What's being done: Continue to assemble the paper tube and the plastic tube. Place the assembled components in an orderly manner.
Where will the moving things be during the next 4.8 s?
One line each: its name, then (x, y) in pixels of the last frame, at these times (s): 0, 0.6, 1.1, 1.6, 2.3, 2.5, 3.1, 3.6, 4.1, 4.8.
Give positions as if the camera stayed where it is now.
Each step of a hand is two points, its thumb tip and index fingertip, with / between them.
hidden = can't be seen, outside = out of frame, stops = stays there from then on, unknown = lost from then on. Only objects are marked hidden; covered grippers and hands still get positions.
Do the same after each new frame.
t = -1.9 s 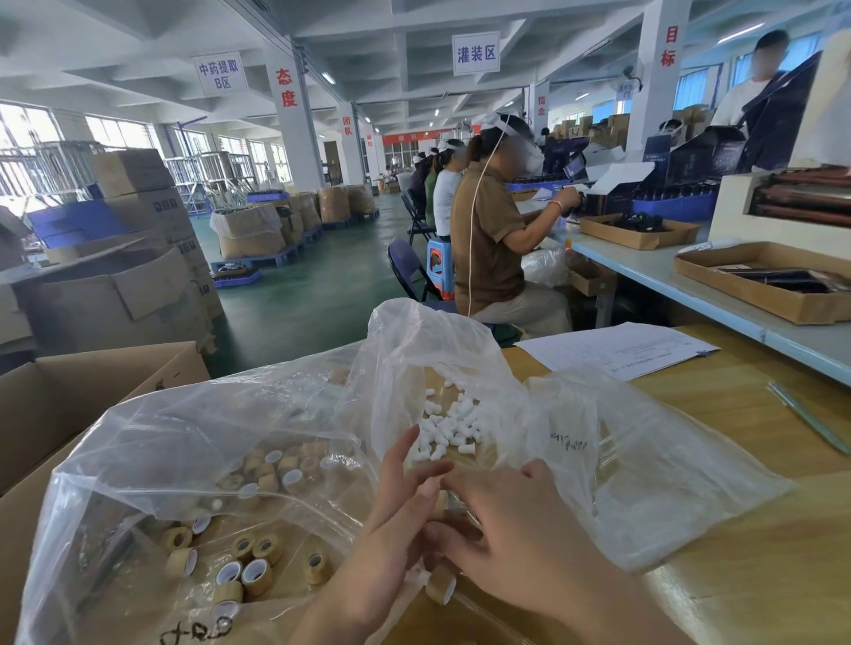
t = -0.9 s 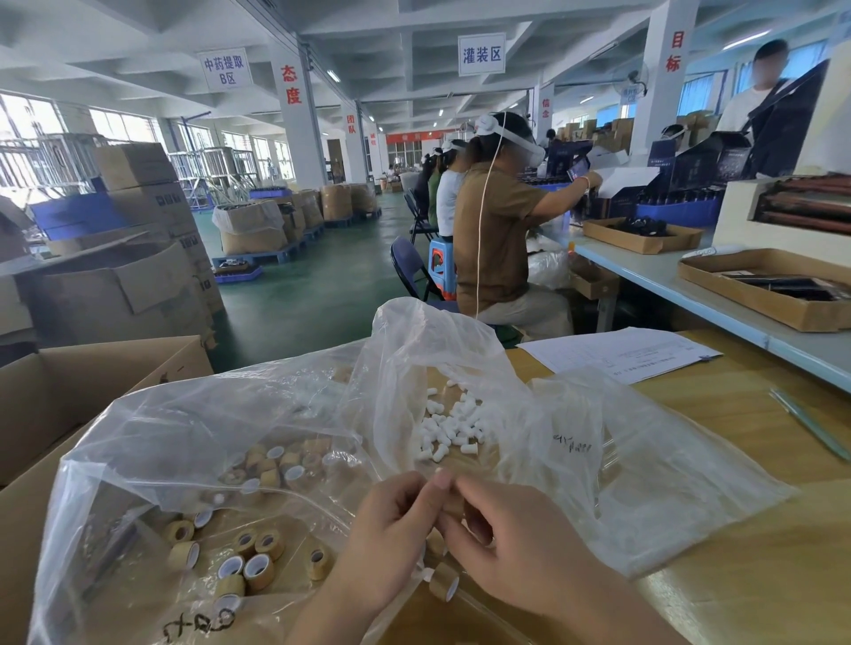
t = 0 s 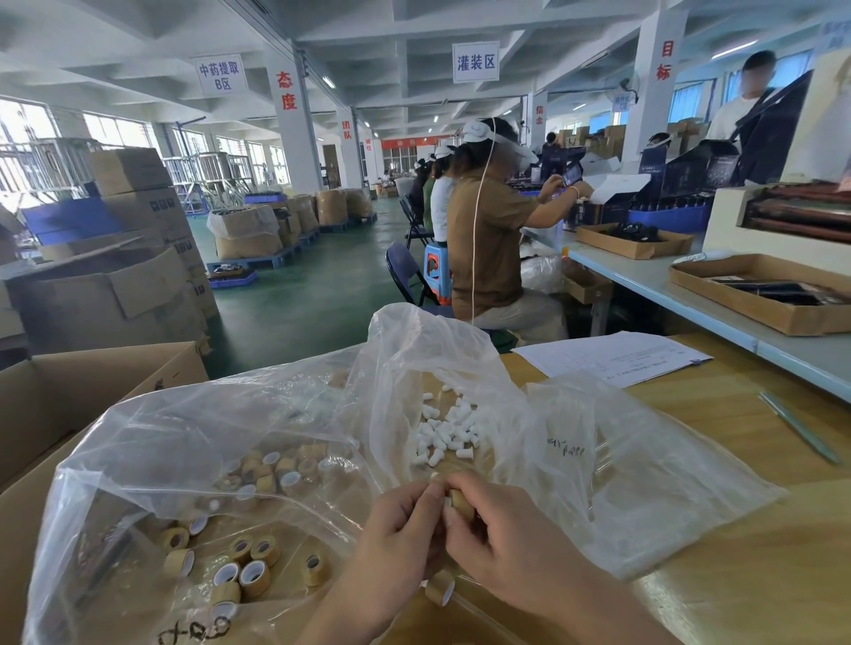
assembled dropper with tan collar: (460, 504) hidden hidden hidden hidden (429, 495) (433, 493) (437, 497) (464, 493) (464, 493)
left hand: (440, 484)/(446, 535) (435, 483)/(452, 535) (431, 471)/(456, 525) (433, 474)/(430, 533) (426, 475)/(428, 531) (404, 467)/(398, 516) (425, 473)/(433, 523) (406, 470)/(410, 501) (292, 519)/(277, 461) (284, 502)/(279, 443)
right hand: (441, 507)/(430, 497) (445, 489)/(435, 511) (438, 483)/(414, 484) (432, 492)/(428, 517) (431, 494)/(429, 513) (447, 488)/(441, 499) (453, 488)/(480, 531) (459, 485)/(488, 520) (578, 410)/(568, 403) (580, 467)/(583, 469)

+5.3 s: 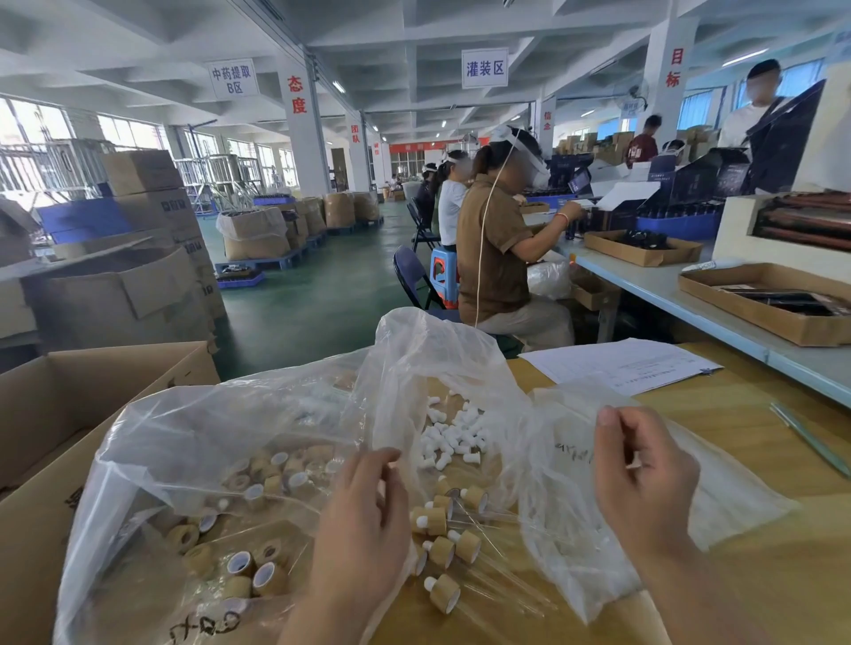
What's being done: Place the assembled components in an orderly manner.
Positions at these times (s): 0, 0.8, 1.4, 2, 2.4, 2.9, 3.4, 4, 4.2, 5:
clear pipette tube: (630, 459) (406, 459) (398, 443) (423, 459) (410, 475) (412, 496) (411, 497) (409, 502) (408, 502) (403, 498)
white rubber bulb: hidden hidden hidden (484, 447) (489, 458) (467, 468) (467, 476) (466, 480) (464, 480) (462, 473)
left hand: (398, 471)/(409, 450) (419, 471)/(427, 504) (403, 467)/(418, 477) (427, 476)/(432, 483) (415, 476)/(407, 489) (443, 488)/(442, 485) (442, 490)/(442, 492) (444, 490)/(446, 496) (444, 491)/(443, 495) (439, 485)/(438, 486)
right hand: (596, 408)/(587, 433) (436, 531)/(416, 541) (470, 457)/(467, 452) (491, 445)/(490, 446) (493, 462)/(493, 459) (471, 466)/(470, 479) (470, 476)/(466, 477) (466, 480)/(462, 482) (462, 477)/(458, 481) (463, 477)/(453, 472)

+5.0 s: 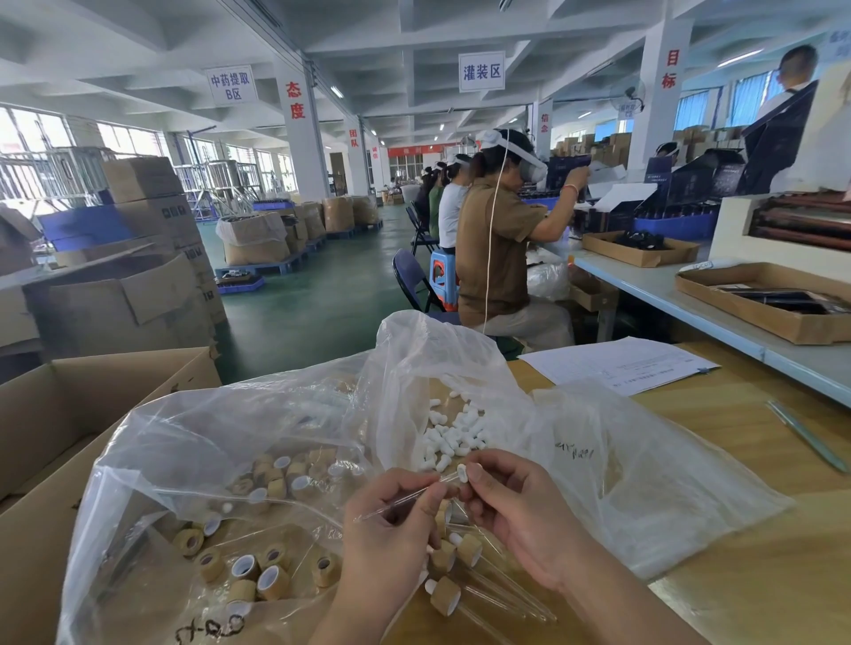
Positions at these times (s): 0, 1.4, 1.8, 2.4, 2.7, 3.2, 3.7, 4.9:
tan tube collar with white lining: hidden hidden (401, 523) (454, 481) (468, 478) (461, 470) (455, 477) (449, 503)
clear pipette tube: (406, 499) (391, 483) (379, 478) (350, 469) (368, 469) (382, 472) (394, 476) hidden
white rubber bulb: (463, 473) (459, 456) (439, 453) (406, 443) (429, 462) (445, 471) hidden hidden
left hand: (440, 485)/(440, 486) (425, 467)/(431, 474) (402, 458)/(419, 464) (371, 445)/(398, 451) (388, 455)/(408, 463) (415, 464)/(429, 470) (427, 474)/(433, 474) (475, 534)/(476, 470)
right hand: (464, 477)/(454, 472) (446, 472)/(440, 453) (404, 546)/(395, 496) (446, 487)/(447, 479) (452, 491)/(463, 478) (448, 488)/(450, 460) (439, 494)/(438, 462) (453, 478)/(458, 520)

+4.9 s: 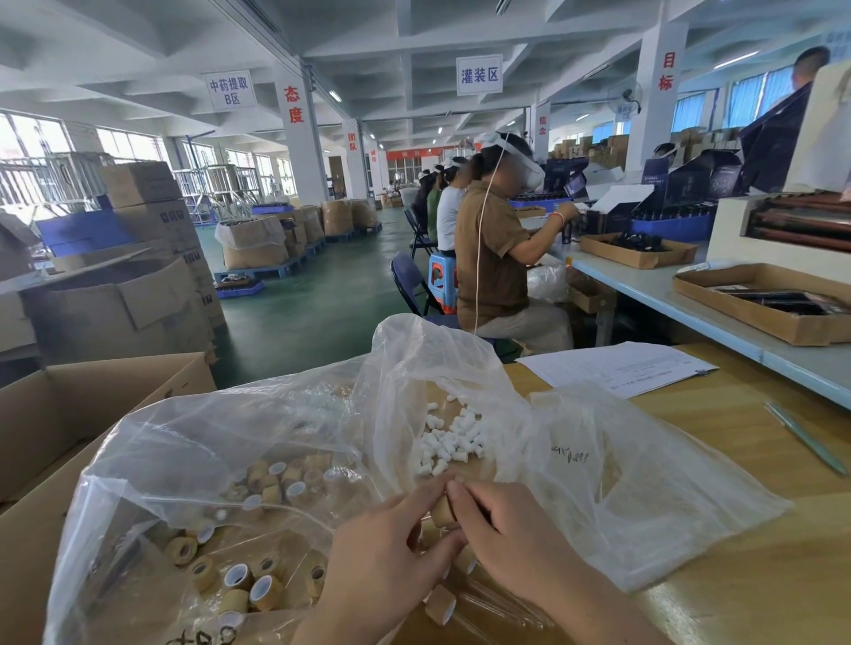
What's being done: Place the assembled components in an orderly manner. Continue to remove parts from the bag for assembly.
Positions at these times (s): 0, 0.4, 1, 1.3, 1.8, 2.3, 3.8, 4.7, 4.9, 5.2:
tan tube collar with white lining: (444, 509) (448, 505) (449, 502) (450, 501) (453, 495) (460, 499) (488, 516) stops
white rubber bulb: hidden hidden (460, 497) (462, 496) (464, 491) (471, 492) (507, 524) stops
clear pipette tube: hidden hidden hidden hidden hidden hidden hidden (621, 430) (614, 450) (629, 443)
left hand: (470, 542)/(471, 476) (468, 533)/(475, 492) (460, 520)/(453, 507) (465, 516)/(467, 495) (450, 506)/(478, 493) (457, 517)/(479, 486) (301, 511)/(260, 468) (286, 526)/(271, 498) (278, 530)/(270, 498) (277, 503)/(278, 466)
right hand: (448, 484)/(453, 527) (453, 475)/(439, 516) (456, 469)/(475, 529) (455, 467)/(477, 524) (460, 466)/(483, 522) (465, 464)/(469, 517) (584, 463)/(592, 456) (610, 424)/(607, 416) (615, 430)/(611, 421) (618, 426)/(624, 428)

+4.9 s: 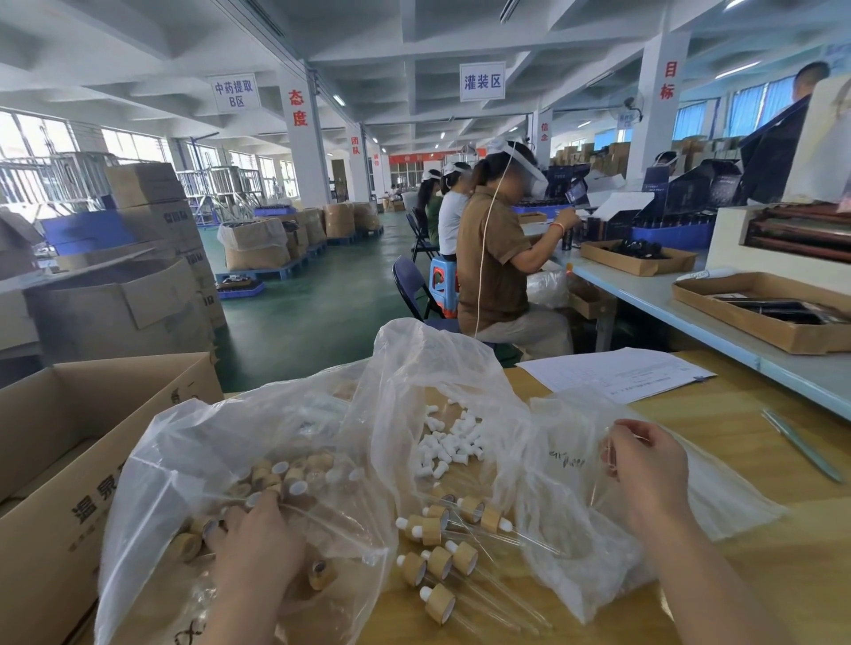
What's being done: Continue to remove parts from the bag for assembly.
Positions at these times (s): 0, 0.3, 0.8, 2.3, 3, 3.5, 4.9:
clear pipette tube: (612, 453) (627, 447) (594, 485) (358, 446) hidden hidden (364, 454)
white rubber bulb: hidden hidden hidden hidden (435, 449) (423, 483) (452, 481)
left hand: (281, 528)/(273, 497) (281, 501)/(282, 465) (315, 477)/(326, 464) (373, 475)/(378, 499) (451, 511)/(460, 483) (445, 507)/(436, 481) (395, 475)/(412, 487)
right hand: (613, 434)/(610, 426) (616, 430)/(622, 433) (584, 451)/(587, 446) (463, 450)/(458, 432) (432, 456)/(436, 478) (429, 501)/(415, 475) (442, 486)/(454, 499)

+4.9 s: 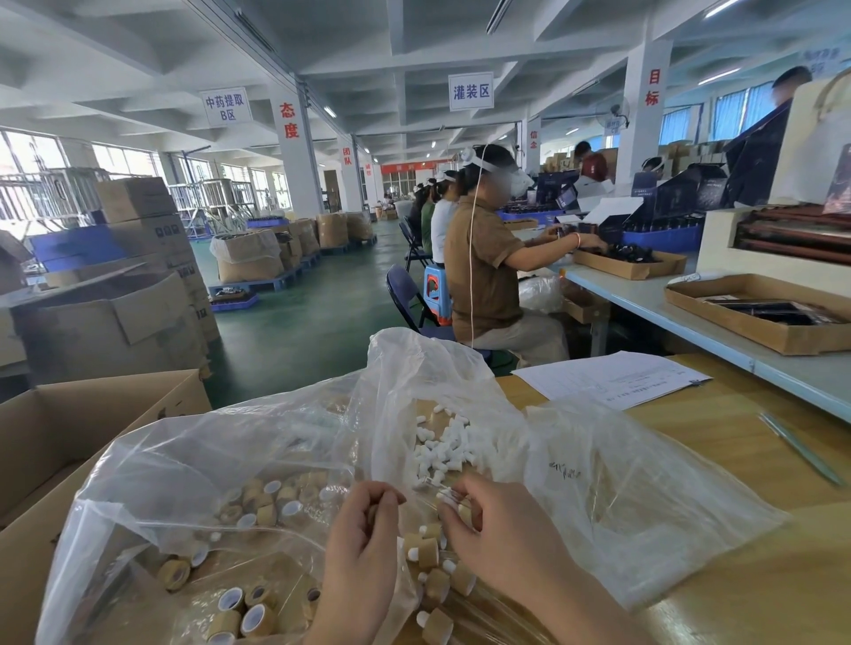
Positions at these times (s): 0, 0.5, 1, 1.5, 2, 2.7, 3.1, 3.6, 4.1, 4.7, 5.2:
tan tube collar with white lining: hidden (391, 532) (382, 520) (376, 524) (384, 534) (379, 536) (381, 538) (397, 511) (372, 501) (374, 497) (393, 495)
clear pipette tube: (356, 472) (399, 490) (442, 507) (438, 501) (436, 514) (432, 516) (433, 520) (465, 472) (446, 497) (428, 509) (428, 500)
white rubber bulb: (447, 497) (428, 505) (403, 493) (401, 503) (408, 518) (400, 520) (413, 492) (427, 460) (414, 490) (396, 504) (407, 496)
left hand: (389, 493)/(406, 505) (432, 512)/(440, 501) (408, 497)/(408, 494) (417, 504)/(419, 498) (422, 517)/(432, 517) (417, 519)/(420, 538) (423, 515)/(425, 540) (408, 517)/(413, 476) (388, 494)/(381, 492) (374, 486)/(387, 488) (380, 489)/(409, 505)
right hand: (437, 503)/(449, 516) (426, 520)/(410, 509) (439, 483)/(445, 519) (437, 500)/(468, 541) (441, 509)/(454, 523) (437, 513)/(444, 525) (435, 518)/(442, 529) (460, 479)/(450, 474) (452, 494)/(461, 527) (437, 513)/(452, 547) (439, 505)/(449, 545)

